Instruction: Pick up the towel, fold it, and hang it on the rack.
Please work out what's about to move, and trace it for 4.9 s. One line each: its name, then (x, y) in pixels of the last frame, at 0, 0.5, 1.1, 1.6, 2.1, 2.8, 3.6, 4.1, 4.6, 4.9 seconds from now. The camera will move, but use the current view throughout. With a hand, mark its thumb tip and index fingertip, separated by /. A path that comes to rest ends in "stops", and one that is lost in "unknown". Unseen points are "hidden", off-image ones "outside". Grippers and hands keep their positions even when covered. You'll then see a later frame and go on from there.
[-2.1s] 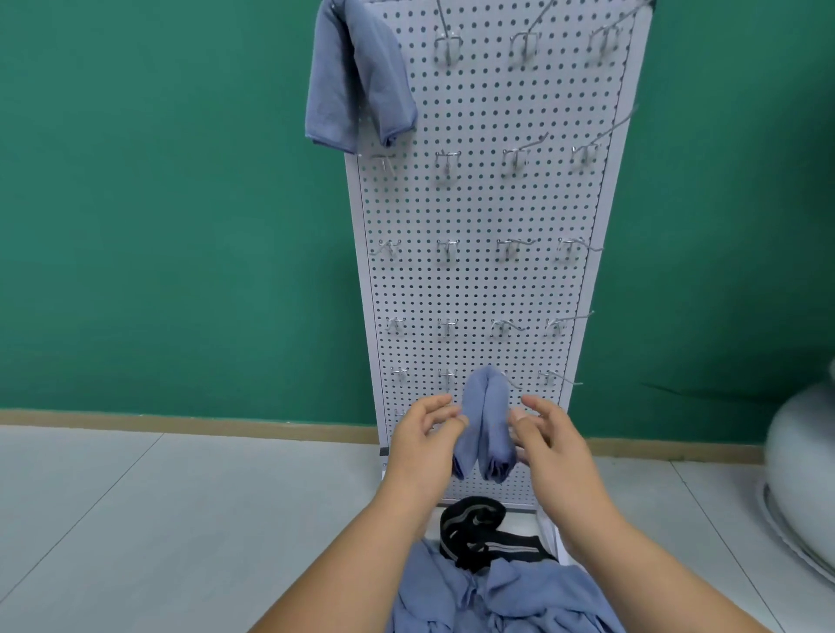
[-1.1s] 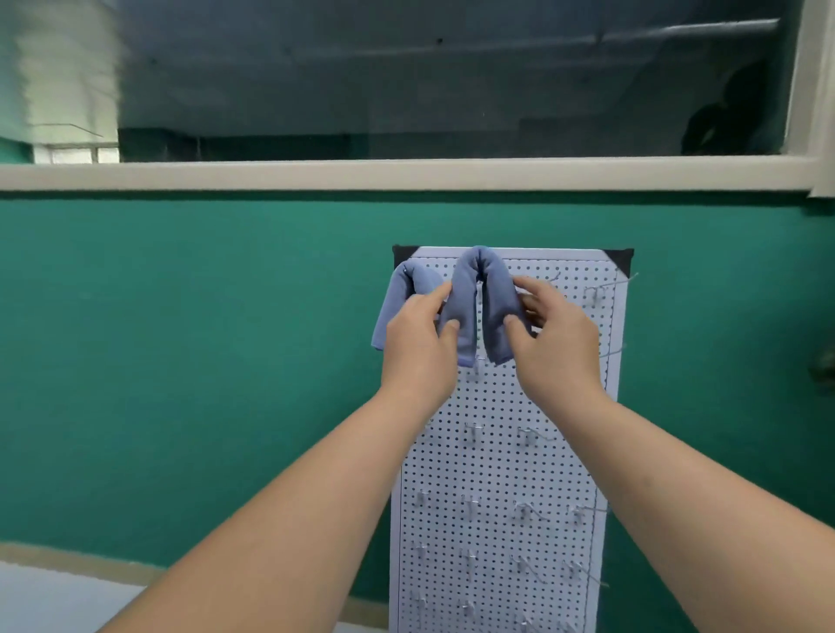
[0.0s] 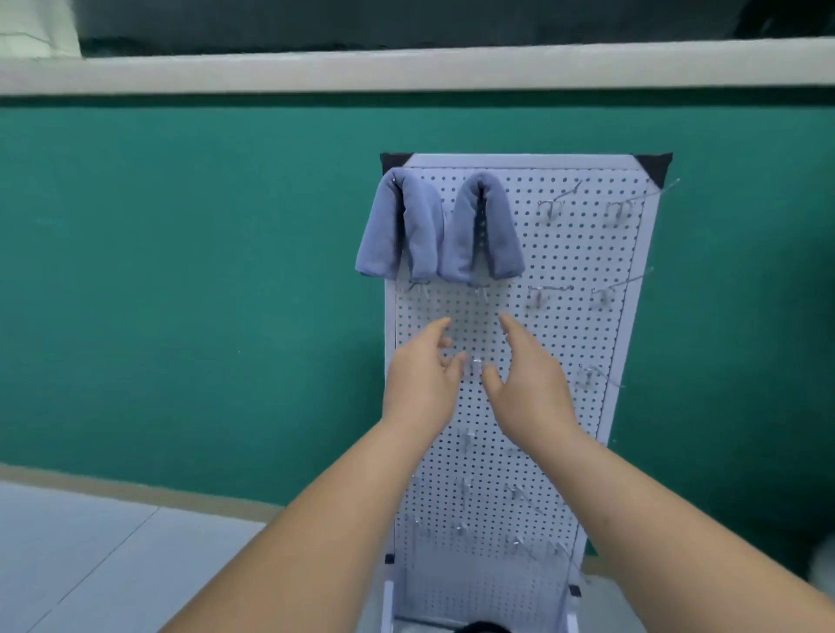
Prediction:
left hand: (460, 352)/(449, 317) outside outside outside outside (498, 623)/(495, 619) (502, 613)/(497, 608) (486, 595)/(485, 597) (388, 534)/(381, 546) (492, 604)/(502, 571)
right hand: (488, 361)/(506, 310) outside outside outside outside outside outside (521, 618)/(520, 630) (579, 607)/(583, 618) (520, 608)/(524, 621)

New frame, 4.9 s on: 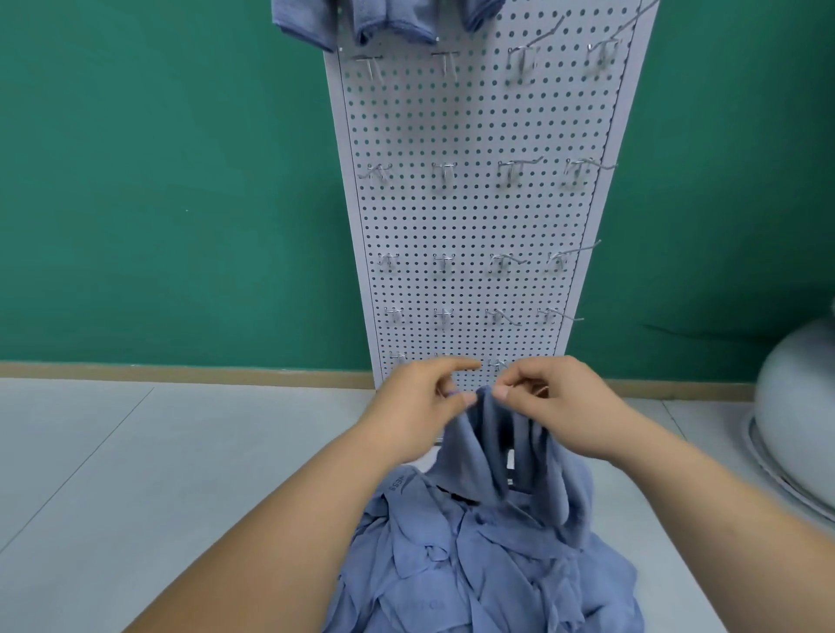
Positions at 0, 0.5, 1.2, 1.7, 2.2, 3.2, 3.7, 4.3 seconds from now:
blue towel: (511, 459) (465, 461) (475, 477) (467, 427) (494, 474) (482, 481) (457, 425) (477, 430)
left hand: (471, 395)/(480, 367) (402, 367)/(403, 376) (445, 380)/(444, 386) (413, 373)/(419, 365) (461, 382)/(464, 357) (463, 382)/(468, 380) (357, 347)/(362, 351) (363, 348)/(362, 353)
right hand: (497, 393)/(501, 402) (540, 383)/(542, 387) (516, 395)/(524, 394) (531, 376)/(520, 369) (497, 381)/(500, 381) (496, 404)/(498, 402) (550, 406)/(566, 412) (588, 369)/(586, 345)

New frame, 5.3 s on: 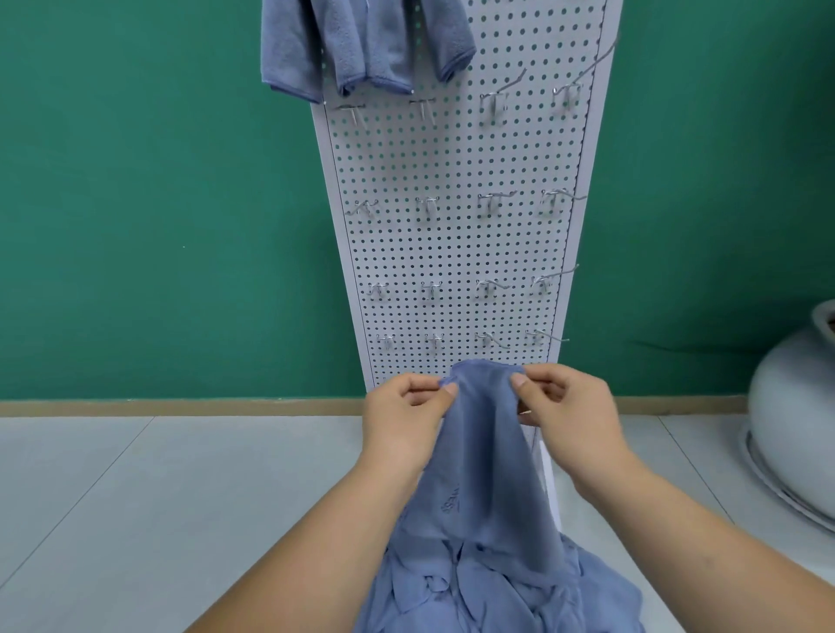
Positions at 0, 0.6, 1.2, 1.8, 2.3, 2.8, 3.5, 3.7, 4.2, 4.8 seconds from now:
blue towel: (479, 463) (484, 483) (496, 464) (473, 457) (472, 516) (459, 442) (473, 396) (478, 431) (484, 411) (482, 396)
left hand: (453, 387)/(443, 386) (466, 404)/(474, 395) (425, 431)/(427, 417) (412, 421)/(425, 399) (478, 401)/(473, 404) (395, 356)/(403, 358) (349, 352)/(358, 365) (371, 387)/(364, 380) (409, 408)/(409, 378) (377, 369)/(379, 371)
right hand: (518, 378)/(513, 377) (479, 407)/(474, 392) (510, 392)/(503, 384) (509, 407)/(507, 405) (484, 391)/(475, 387) (527, 488)/(546, 478) (574, 350)/(572, 349) (566, 385)/(579, 362) (562, 414)/(557, 374) (585, 385)/(575, 374)

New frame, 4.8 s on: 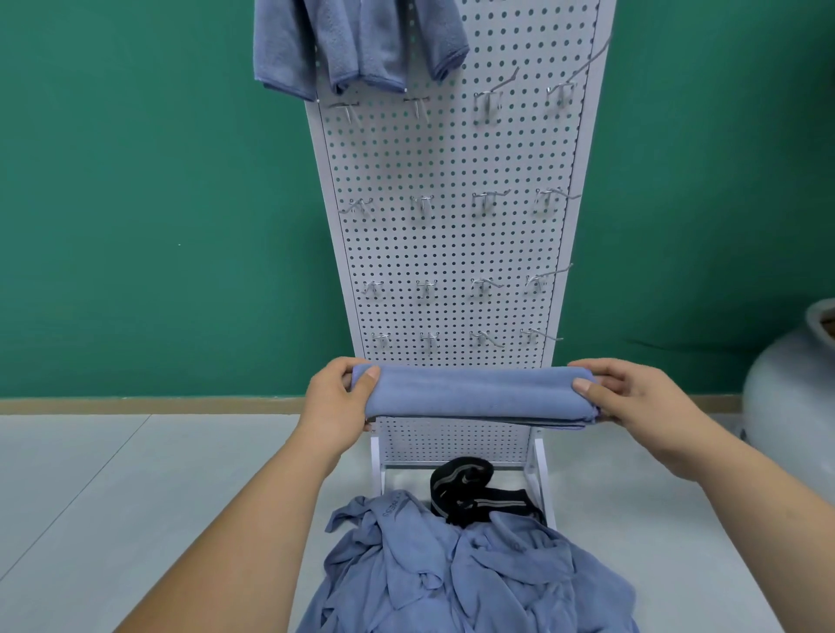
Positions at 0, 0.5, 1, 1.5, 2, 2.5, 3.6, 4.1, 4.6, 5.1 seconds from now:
blue towel: (475, 394) (476, 410) (489, 359) (505, 259) outside outside (490, 61) stops
blue towel: hidden hidden hidden hidden hidden hidden hidden hidden outside (506, 559)
left hand: (370, 367)/(373, 370) (383, 376)/(371, 404) (467, 387)/(459, 342) (505, 243)/(520, 190) outside outside (479, 196)/(470, 159) (465, 556)/(466, 517) outside/(488, 592) (504, 489)/(507, 491)
right hand: (577, 384)/(568, 373) (568, 385)/(566, 386) (511, 383)/(524, 359) (528, 234)/(532, 195) outside outside (521, 159)/(538, 112) (525, 542)/(516, 507) outside/(538, 629) (533, 504)/(546, 501)

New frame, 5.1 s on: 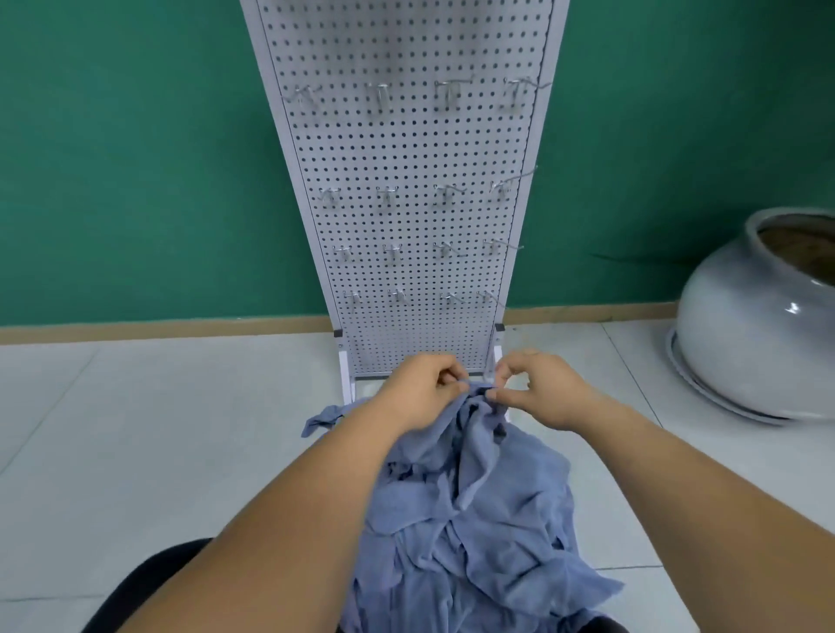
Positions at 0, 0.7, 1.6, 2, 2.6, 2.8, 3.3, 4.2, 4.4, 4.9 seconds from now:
blue towel: (463, 441) (458, 394) (430, 344) (460, 368) (422, 339) (423, 323) (437, 387) (441, 379) (439, 382) (412, 360)
left hand: (463, 386)/(465, 387) (450, 341)/(438, 333) (307, 270)/(313, 294) (434, 320)/(434, 300) (368, 275)/(375, 281) (356, 285)/(362, 288) (400, 292)/(409, 287) (428, 308)/(429, 295) (431, 313)/(433, 311) (329, 279)/(331, 283)
right hand: (488, 397)/(500, 393) (471, 309)/(498, 326) (551, 305)/(536, 312) (474, 311)/(474, 305) (497, 335)/(500, 337) (492, 300)/(493, 296) (446, 311)/(446, 310) (444, 318)/(447, 321) (438, 325)/(440, 325) (497, 320)/(511, 324)

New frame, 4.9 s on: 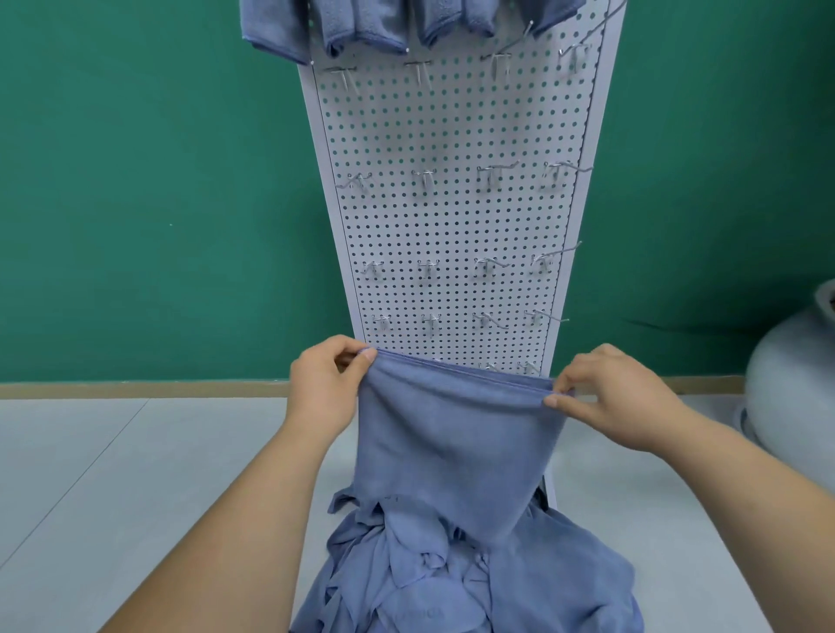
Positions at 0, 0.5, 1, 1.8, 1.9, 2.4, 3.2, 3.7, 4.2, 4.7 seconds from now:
blue towel: (454, 441) (477, 416) (476, 400) (486, 426) (486, 420) (491, 457) (475, 458) (486, 437) (487, 473) (468, 417)
left hand: (368, 350)/(370, 354) (374, 366)/(377, 366) (365, 339)/(373, 348) (461, 364)/(460, 368) (471, 368)/(473, 367) (479, 376)/(482, 379) (434, 379)/(433, 380) (421, 393)/(438, 376) (478, 384)/(484, 384) (414, 329)/(425, 322)
right hand: (546, 398)/(562, 403) (582, 365)/(587, 365) (590, 331)/(584, 351) (513, 362)/(514, 360) (502, 365)/(502, 362) (492, 378)/(488, 370) (534, 396)/(531, 400) (523, 386)/(521, 383) (487, 380)/(486, 375) (515, 443)/(537, 446)

